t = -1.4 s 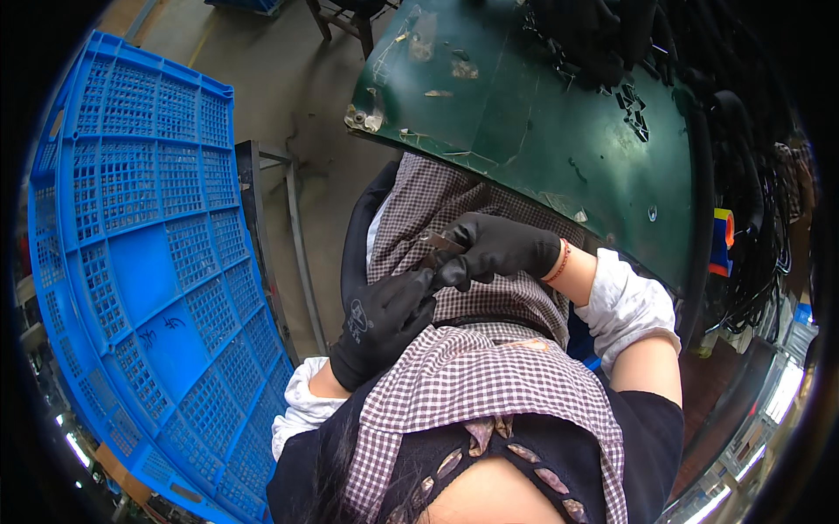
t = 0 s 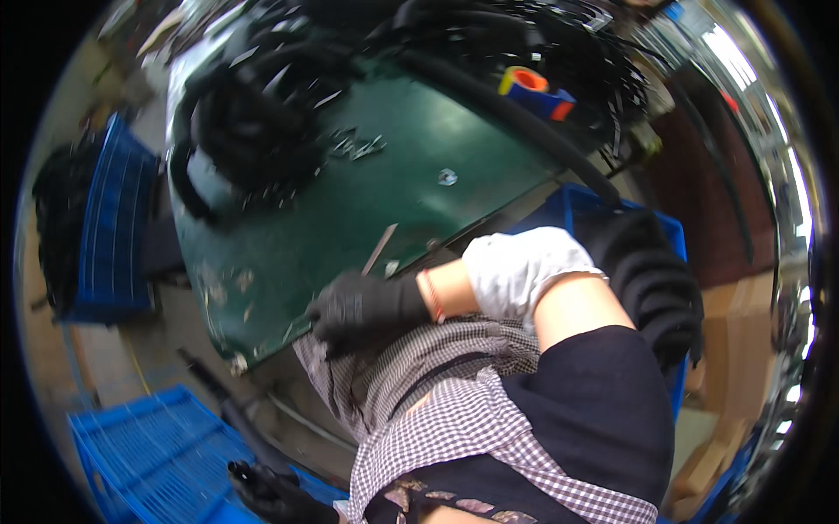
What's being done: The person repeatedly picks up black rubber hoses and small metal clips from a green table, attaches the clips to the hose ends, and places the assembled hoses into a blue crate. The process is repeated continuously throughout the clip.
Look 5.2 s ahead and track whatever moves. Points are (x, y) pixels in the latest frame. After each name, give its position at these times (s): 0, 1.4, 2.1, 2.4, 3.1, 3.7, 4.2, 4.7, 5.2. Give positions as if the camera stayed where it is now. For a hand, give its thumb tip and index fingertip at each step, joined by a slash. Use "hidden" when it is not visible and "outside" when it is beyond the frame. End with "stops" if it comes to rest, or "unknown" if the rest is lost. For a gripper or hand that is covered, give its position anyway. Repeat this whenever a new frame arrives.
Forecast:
black foam-covered hose: (236, 414) (648, 245) hidden hidden hidden hidden hidden hidden hidden
black foam-covered hose: hidden hidden (195, 93) (208, 86) (58, 274) (294, 473) (301, 431) (301, 441) (301, 431)
flat metal strip tool: (370, 262) hidden (439, 164) (419, 157) (425, 139) (377, 278) (337, 419) (334, 408) (342, 384)
small metal clip: hidden hidden hidden hidden hidden (319, 346) (309, 444) (324, 416) hidden
left hand: (252, 469)/(227, 468) (322, 309)/(325, 283) (180, 118)/(173, 90) (202, 92)/(201, 69) unknown
right hand: (339, 349)/(329, 334) (668, 260)/(678, 269) (405, 169)/(404, 163) (385, 164)/(382, 159) (412, 153)/(424, 156) (332, 345)/(325, 342) (340, 442)/(316, 447) (333, 435)/(353, 406) (349, 403)/(343, 390)

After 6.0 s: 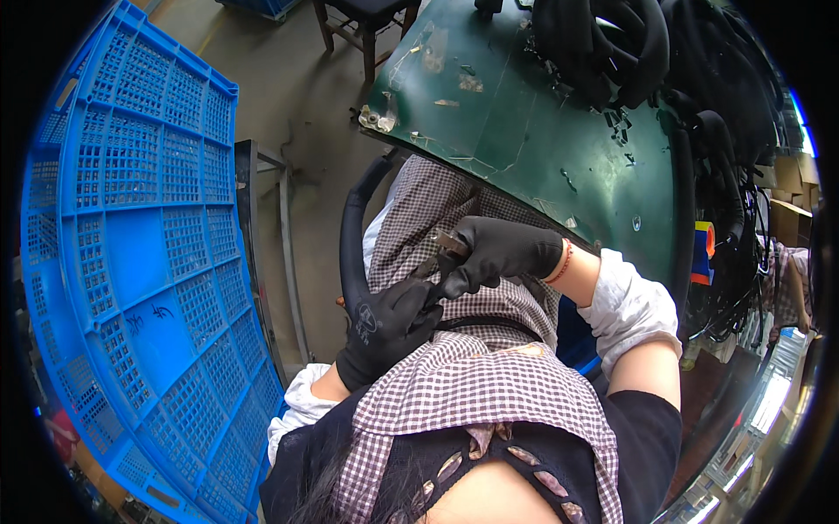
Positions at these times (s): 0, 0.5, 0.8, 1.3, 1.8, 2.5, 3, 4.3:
black foam-covered hose: (351, 238) (355, 242) (354, 243) (357, 244) (355, 233) (319, 339) (393, 219) (357, 226)
flat metal strip tool: (452, 244) (514, 246) (528, 241) (527, 240) (556, 196) (483, 183) (558, 141) (449, 241)
left hand: (436, 313)/(428, 289) (435, 311)/(426, 282) (437, 314)/(432, 288) (434, 318)/(435, 287) (389, 295)/(383, 261) (114, 316)/(111, 278) (406, 270)/(398, 216) (428, 264)/(428, 238)
right hand: (445, 293)/(452, 291) (483, 264)/(478, 256) (498, 272)/(486, 267) (481, 280)/(471, 276) (502, 224)/(498, 207) (473, 227)/(463, 209) (556, 162)/(558, 153) (430, 272)/(443, 255)

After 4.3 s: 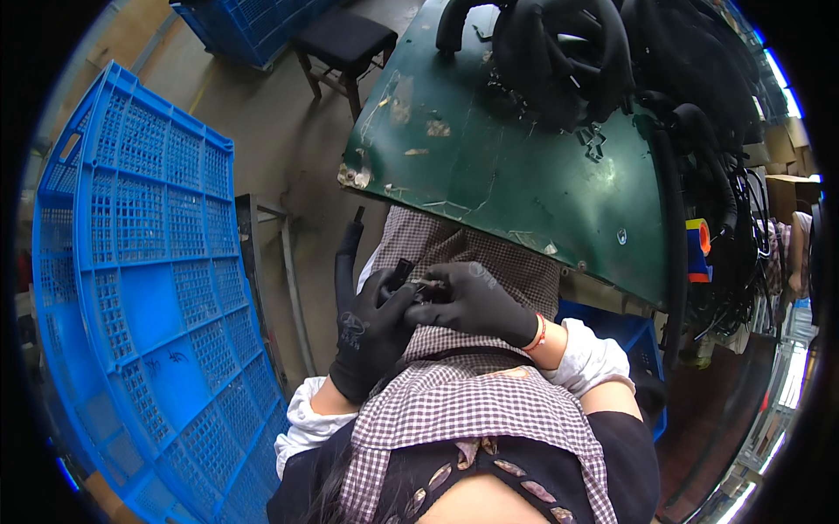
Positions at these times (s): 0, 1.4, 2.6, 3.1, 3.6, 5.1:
black foam-covered hose: (345, 278) (351, 282) (475, 215) (731, 386) (573, 503) hidden
black foam-covered hose: (613, 50) (613, 50) (613, 50) (613, 50) (610, 44) (308, 297)
flat metal strip tool: (430, 284) (503, 266) (596, 264) hidden hidden (386, 274)
left hand: (413, 307)/(409, 283) (424, 331)/(417, 296) (326, 160)/(348, 120) (601, 151)/(606, 135) (616, 47)/(588, 20) (306, 309)/(318, 294)
right hand: (413, 315)/(427, 297) (474, 294)/(467, 285) (522, 263)/(526, 243) (687, 428)/(698, 419) (584, 512)/(589, 515) (379, 293)/(380, 286)

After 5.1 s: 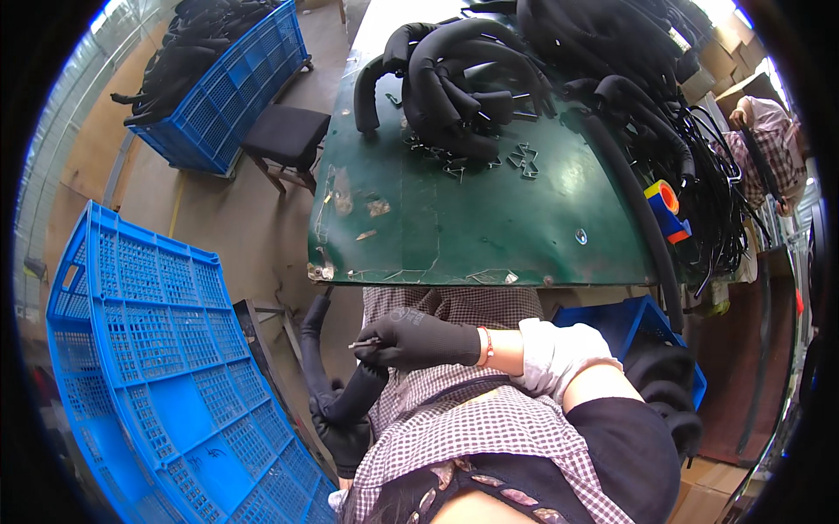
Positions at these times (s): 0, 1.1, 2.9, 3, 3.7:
black foam-covered hose: (316, 377) (350, 335) (340, 373) (339, 375) (341, 380)
flat metal strip tool: (370, 343) (460, 198) (420, 335) stops
left hand: (319, 388)/(328, 373) (379, 372)/(371, 347) (429, 391)/(417, 371) (428, 389)/(414, 372) (428, 373)/(412, 347)
right hand: (368, 360)/(369, 354) (458, 221)/(463, 217) (428, 368)/(423, 361) (429, 366)/(428, 360) (422, 352)/(419, 350)

